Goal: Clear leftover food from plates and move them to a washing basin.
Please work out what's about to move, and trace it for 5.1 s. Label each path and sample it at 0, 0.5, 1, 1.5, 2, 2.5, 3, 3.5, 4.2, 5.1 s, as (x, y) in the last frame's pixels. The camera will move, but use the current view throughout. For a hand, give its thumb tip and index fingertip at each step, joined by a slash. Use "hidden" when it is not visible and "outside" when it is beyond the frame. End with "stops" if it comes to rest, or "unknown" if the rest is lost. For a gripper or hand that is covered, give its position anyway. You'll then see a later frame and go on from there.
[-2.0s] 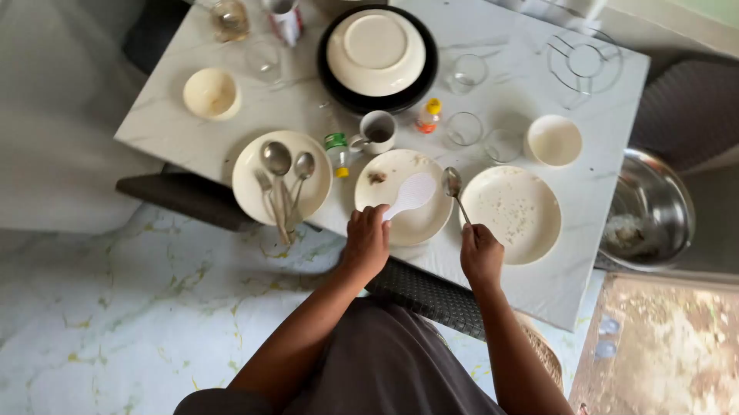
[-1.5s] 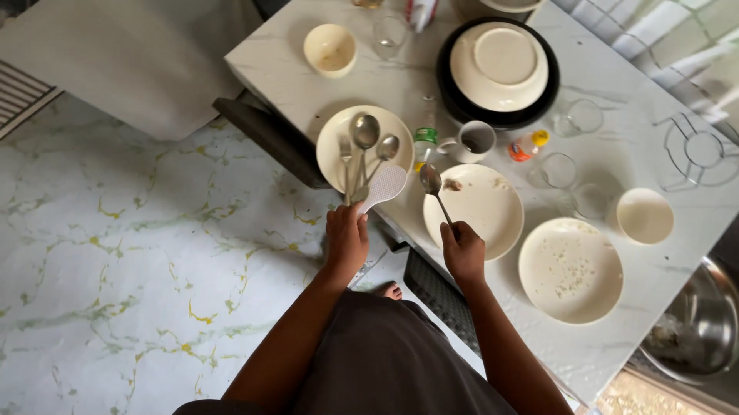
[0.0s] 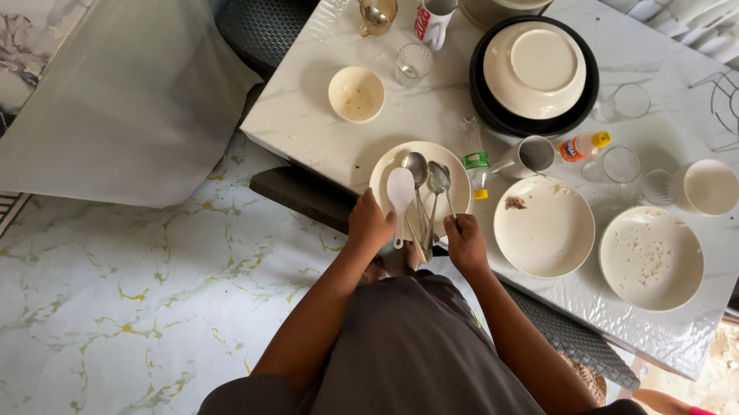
white plastic rice paddle: (401, 196) (389, 176) (395, 170) stops
metal spoon: (443, 186) (430, 165) (436, 159) (432, 168) (445, 168) (486, 175) (579, 180) (601, 204) (598, 219) (608, 254)
cream dinner plate: (544, 226) (544, 226) (544, 226) (544, 226) (544, 226) (544, 226) (544, 226) (544, 226) (550, 227) (564, 251)
cream dinner plate: (420, 191) (408, 171) (414, 163) stops
brown food scrap: (515, 203) (515, 203) (515, 203) (515, 203) (515, 203) (515, 203) (526, 207) (532, 204) (532, 204) (578, 218)
left hand: (395, 213)/(368, 188) (387, 196)/(362, 175) (398, 199)/(372, 175) (402, 215)/(383, 193) (406, 219)/(396, 208) (463, 217)/(444, 206) (543, 201)/(525, 200) (548, 206)/(533, 200) (533, 259)/(527, 259) (534, 270)/(537, 267)
right hand: (448, 218)/(449, 222) (438, 198)/(439, 201) (447, 190)/(449, 198) (445, 199)/(452, 212) (449, 203)/(452, 227) (485, 214)/(482, 238) (578, 218)/(571, 248) (601, 238)/(595, 266) (600, 256)/(590, 278) (606, 293)/(596, 315)

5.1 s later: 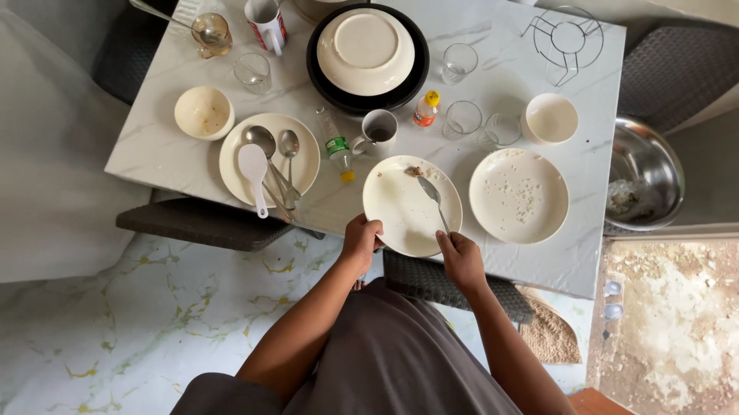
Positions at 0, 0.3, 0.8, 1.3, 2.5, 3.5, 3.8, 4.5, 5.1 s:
metal spoon: (434, 196) (430, 222) (449, 260) (499, 266) (503, 224) (509, 217) (535, 218) (526, 219) (528, 211)
cream dinner plate: (412, 205) (404, 222) (416, 240) (447, 244) (490, 232) (495, 218) stops
brown food scrap: (413, 172) (411, 187) (427, 207) (458, 212) (511, 201) (558, 201) stops
left hand: (380, 228)/(384, 225) (368, 244)/(372, 239) (378, 256)/(378, 253) (415, 260)/(418, 254) (465, 230)/(467, 233) (471, 219)/(469, 227) stops
right hand: (439, 232)/(442, 255) (429, 260)/(432, 285) (442, 298)/(440, 317) (496, 307)/(499, 321) (524, 263)/(518, 262) (534, 250)/(530, 252) (553, 247)/(547, 247) (547, 251)/(544, 253) (546, 241)/(541, 250)

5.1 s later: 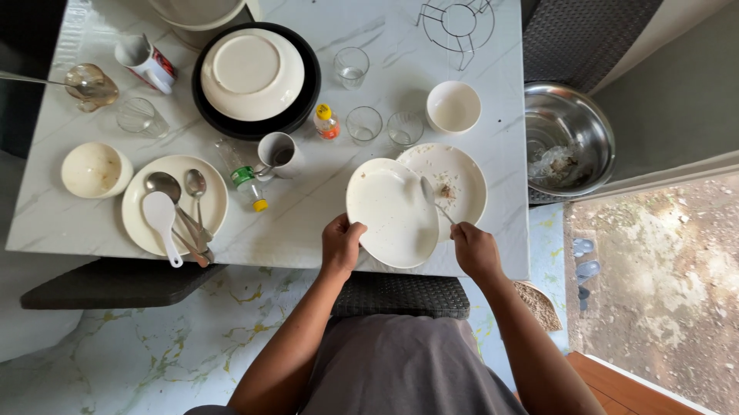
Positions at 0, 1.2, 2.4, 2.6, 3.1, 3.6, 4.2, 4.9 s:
metal spoon: (434, 199) (396, 196) (410, 191) (429, 183) (436, 175) (444, 181) (438, 192) (404, 196)
right hand: (455, 226)/(455, 236) (423, 225)/(422, 234) (429, 221)/(429, 231) (441, 212)/(433, 230) (451, 203)/(443, 224) (457, 207)/(450, 229) (452, 222)/(450, 236) (426, 226)/(428, 237)

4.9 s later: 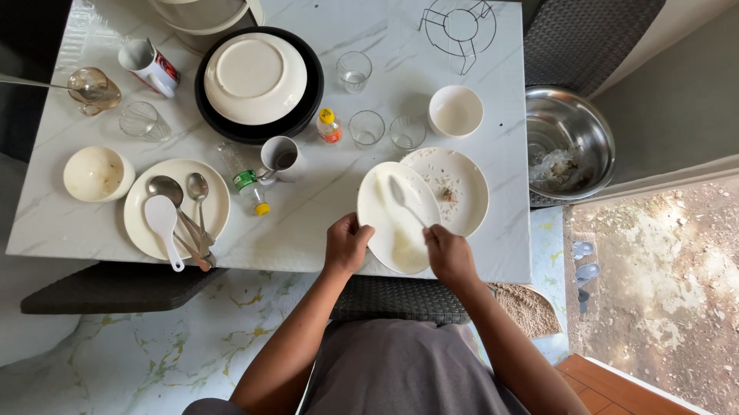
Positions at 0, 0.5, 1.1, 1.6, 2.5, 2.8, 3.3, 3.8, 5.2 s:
metal spoon: (403, 201) (407, 199) (391, 203) (407, 205) (428, 206) (436, 203) (431, 203) (432, 208) (406, 224)
cream dinner plate: (398, 217) (401, 216) (404, 220) (398, 217) (388, 218) (389, 220) (381, 210) (379, 207) (382, 195)
left hand: (371, 228)/(370, 233) (375, 229)/(372, 235) (375, 232)/(373, 238) (368, 230)/(365, 238) (356, 224)/(357, 234) (358, 225)/(357, 236) (349, 221)/(350, 228) (349, 218)/(348, 228) (355, 208)/(353, 221)
right hand: (425, 231)/(428, 242) (431, 232)/(429, 248) (414, 234)/(415, 252) (427, 232)/(430, 247) (446, 232)/(447, 240) (454, 228)/(457, 238) (451, 229)/(453, 244) (454, 233)/(458, 246) (434, 250)/(439, 263)

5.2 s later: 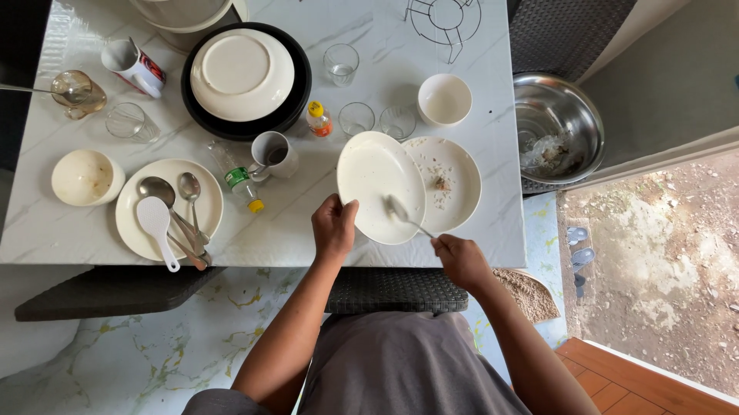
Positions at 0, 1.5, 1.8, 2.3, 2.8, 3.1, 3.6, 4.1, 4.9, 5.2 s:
metal spoon: (405, 217) (414, 228) (435, 215) (419, 221) (421, 212) (428, 209) (418, 200) (417, 196) (431, 198) (393, 188)
cream dinner plate: (381, 188) (383, 193) (386, 195) (386, 191) (387, 192) (384, 193) (388, 198) (391, 204) (393, 206) (396, 210)
left hand: (354, 202)/(352, 215) (358, 209)/(355, 218) (361, 210)/(354, 221) (359, 204)/(354, 216) (362, 207)/(356, 217) (360, 207)/(355, 217) (361, 209)/(355, 219) (363, 210)/(354, 224) stops
right hand: (434, 242)/(439, 255) (447, 249)/(453, 260) (461, 233)/(467, 244) (450, 244)/(454, 253) (446, 234)/(450, 248) (452, 232)/(457, 245) (442, 226)/(449, 239) (439, 223)/(444, 236) (447, 219)/(450, 231) (420, 218)/(425, 230)

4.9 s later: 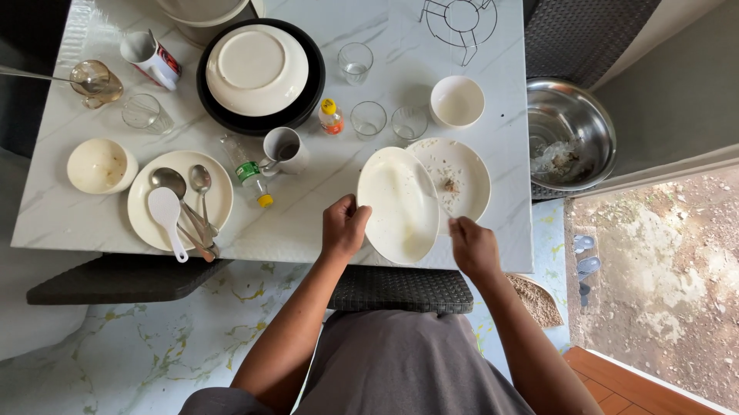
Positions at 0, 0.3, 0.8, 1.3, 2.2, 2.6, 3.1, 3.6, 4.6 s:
metal spoon: (436, 198) (398, 187) (424, 189) (436, 192) (444, 201) (442, 194) (462, 154) (479, 170) (466, 184)
cream dinner plate: (398, 205) (402, 210) (405, 211) (395, 206) (409, 205) (424, 205) (429, 205) (432, 196) (423, 188)
left hand: (367, 207)/(362, 221) (370, 212)/(366, 223) (373, 213)/(368, 225) (366, 209)/(361, 220) (381, 209)/(375, 222) (396, 211)/(391, 223) (398, 217)/(393, 225) (399, 208)/(394, 216) (391, 196)/(387, 209)
right hand: (452, 220)/(454, 232) (425, 218)/(429, 230) (445, 215)/(448, 228) (451, 221)/(454, 231) (463, 227)/(465, 237) (466, 221)/(469, 230) (483, 179)/(482, 203) (503, 190)/(502, 213) (486, 210)/(486, 218)

